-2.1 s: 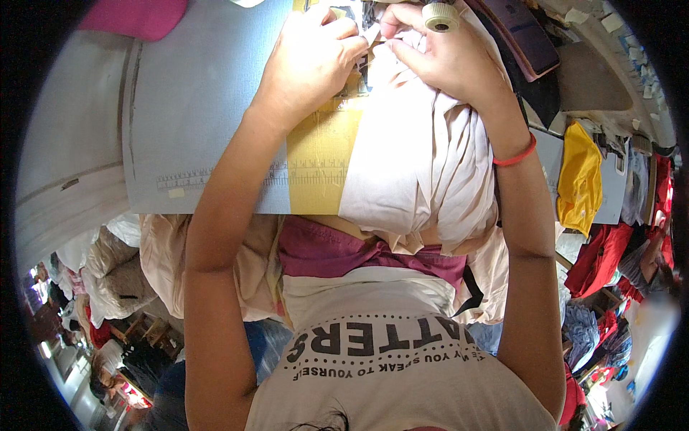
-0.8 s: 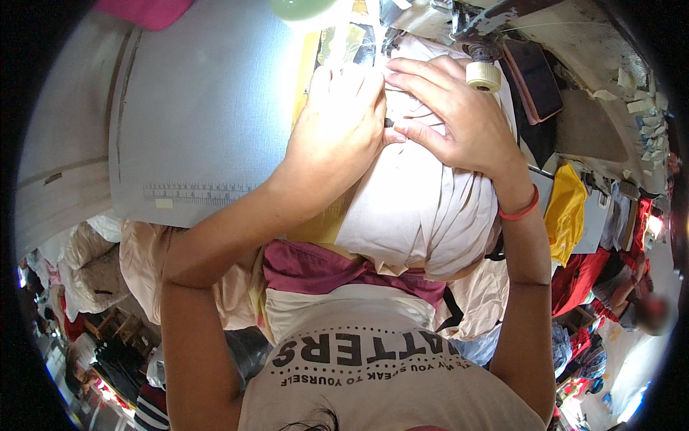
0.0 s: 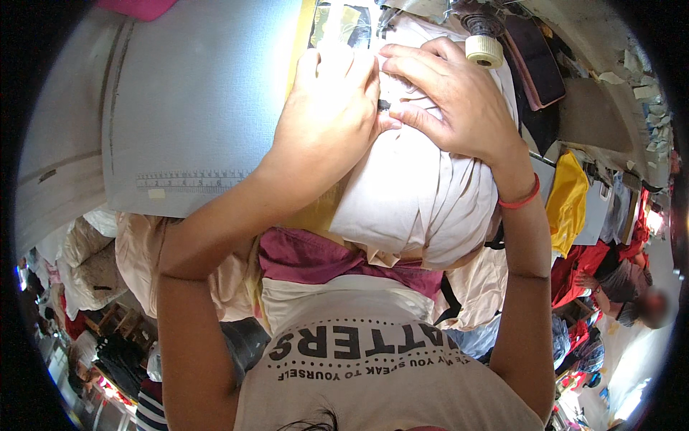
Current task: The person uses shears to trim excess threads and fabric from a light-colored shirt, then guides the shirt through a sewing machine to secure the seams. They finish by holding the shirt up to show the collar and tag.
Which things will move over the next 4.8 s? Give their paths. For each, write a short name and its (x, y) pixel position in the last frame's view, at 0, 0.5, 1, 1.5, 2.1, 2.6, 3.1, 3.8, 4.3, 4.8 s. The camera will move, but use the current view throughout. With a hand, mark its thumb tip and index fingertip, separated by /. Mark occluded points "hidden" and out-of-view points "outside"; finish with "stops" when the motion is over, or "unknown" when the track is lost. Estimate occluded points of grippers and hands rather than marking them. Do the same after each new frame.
left hand: (386, 121)/(375, 65) (367, 115)/(367, 69) (361, 117)/(371, 75) (351, 99)/(370, 64) (359, 101)/(379, 58) (370, 107)/(381, 55) (374, 104)/(381, 52) unknown

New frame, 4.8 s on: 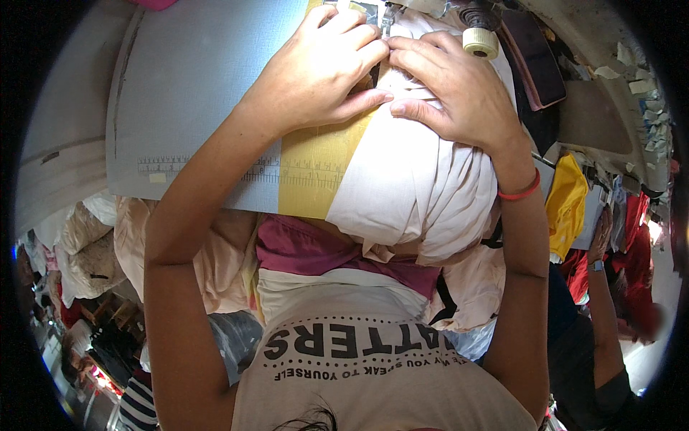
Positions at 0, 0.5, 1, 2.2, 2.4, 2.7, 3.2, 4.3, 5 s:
left hand: (384, 89)/(386, 43) (382, 90)/(385, 43) (377, 61)/(369, 42) (365, 39)/(359, 34) (368, 38)/(361, 34) (372, 37)/(363, 31) (387, 32)/(379, 33) (383, 32)/(376, 34) (378, 38)/(375, 29)
right hand: (396, 110)/(394, 54) (402, 96)/(401, 49) (405, 44)/(410, 32) (408, 41)/(412, 29) (406, 43)/(409, 31) (404, 45)/(402, 32) (401, 44)/(398, 33) (407, 48)/(401, 38) (406, 48)/(400, 40)

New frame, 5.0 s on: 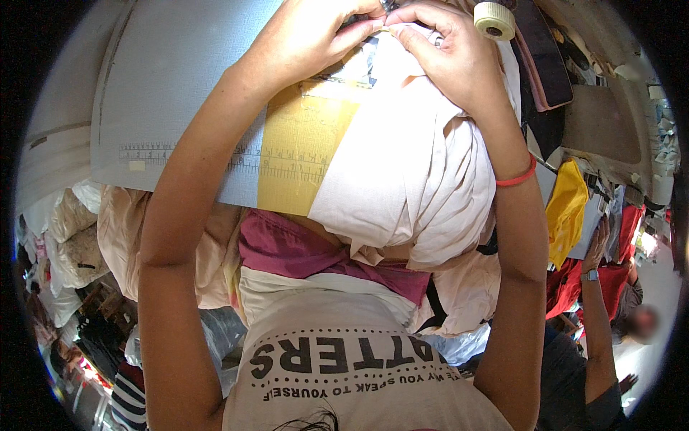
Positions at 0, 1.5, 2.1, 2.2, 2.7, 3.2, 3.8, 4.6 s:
left hand: (379, 23)/(376, 13) (355, 68)/(378, 42) (360, 64)/(381, 35) (362, 67)/(382, 36) (366, 64)/(381, 36) (368, 65)/(381, 33) (368, 59)/(379, 25) (370, 59)/(377, 22)
right hand: (408, 34)/(403, 25) (405, 65)/(397, 41) (403, 57)/(401, 35) (405, 58)/(403, 36) (408, 57)/(412, 30) (408, 56)/(413, 27) (409, 54)/(411, 24) (405, 60)/(409, 25)

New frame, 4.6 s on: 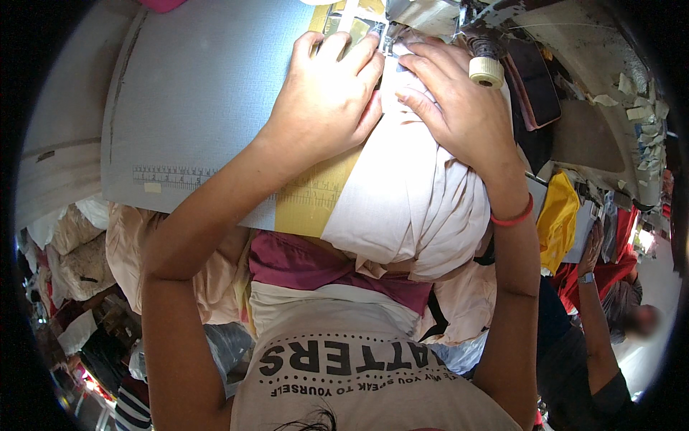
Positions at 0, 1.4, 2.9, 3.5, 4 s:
pale pink shirt: (409, 181) (409, 199) (372, 199) (372, 207) (367, 220)
left hand: (373, 90)/(379, 55) (377, 143)/(375, 99) (303, 132)/(285, 134) (282, 174)/(261, 169) (314, 143)/(294, 129)
right hand: (405, 92)/(408, 57) (319, 343)/(299, 329) (643, 198)/(640, 188) (652, 195)/(643, 177) (569, 148)/(573, 145)

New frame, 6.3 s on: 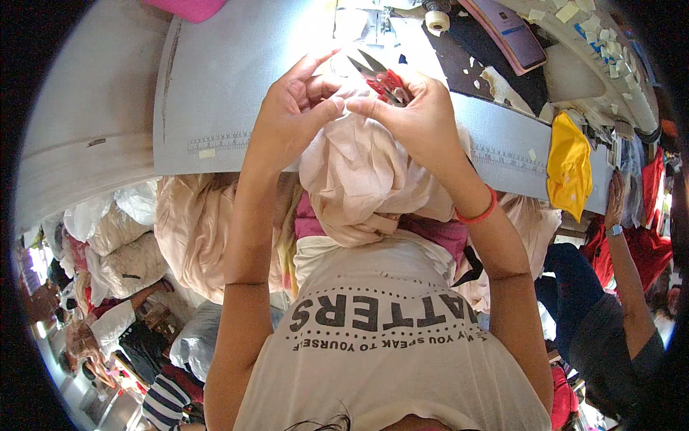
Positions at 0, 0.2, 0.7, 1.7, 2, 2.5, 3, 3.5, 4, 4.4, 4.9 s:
pale pink shirt: (366, 172) (366, 172) (360, 172) (361, 173) (372, 173) (384, 177) (376, 183) (374, 186) (382, 175) (378, 165) (385, 162)
red-handled thread snips: (382, 82) (413, 72) (387, 99) (389, 103) (402, 96) (441, 130) (409, 136) (407, 130) (438, 120) (432, 121) (473, 111)
left hand: (347, 101)/(340, 49) (340, 96)/(318, 48) (338, 101)/(309, 49) (345, 106)/(315, 53) (345, 118)/(349, 70) (358, 125)/(365, 120) (361, 131)/(358, 144) (365, 133)/(365, 142) (356, 120)/(350, 126) (333, 99)/(312, 82) (319, 95)/(302, 75)
right hand: (359, 103)/(372, 95) (387, 72)/(396, 72) (377, 109)/(392, 101) (379, 110)/(397, 102) (370, 108)/(371, 79) (405, 126)/(408, 110) (397, 143)/(407, 136) (393, 136)/(407, 133) (393, 128)/(411, 88) (402, 116)/(407, 112) (461, 108)/(477, 107)

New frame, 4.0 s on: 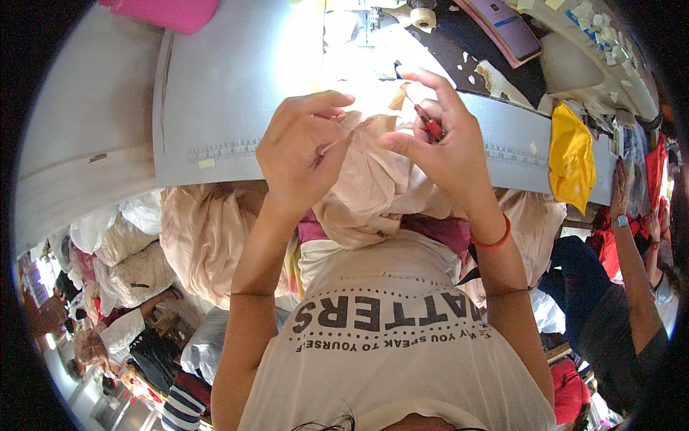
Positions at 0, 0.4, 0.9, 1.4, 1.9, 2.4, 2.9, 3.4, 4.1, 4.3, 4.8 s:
pale pink shirt: (377, 178) (373, 167) (380, 164) (378, 171) (385, 165) (387, 160) (375, 157) (372, 160) (374, 170) (375, 164) (401, 188)
red-handled thread snips: (427, 121) (425, 120) (468, 107) (418, 123) (521, 89) (496, 71) (480, 71) stops
left hand: (348, 124)/(341, 131) (323, 104)/(301, 88) (309, 101)/(291, 82) (330, 101)/(305, 86) (314, 104)/(306, 77) (337, 93)/(334, 90) (344, 87)/(348, 85) (351, 90)/(349, 90) (356, 93)/(358, 94) (327, 91)/(318, 85) (372, 172)/(357, 165)
right hand: (385, 130)/(403, 88) (395, 116)/(402, 111) (457, 104)/(473, 102) (375, 105)/(386, 101) (507, 75)/(520, 58) (497, 75)/(505, 63) (369, 76)/(363, 85) (369, 80)/(365, 82) (365, 91)/(377, 84) (416, 80)/(414, 59) (436, 101)/(441, 90)

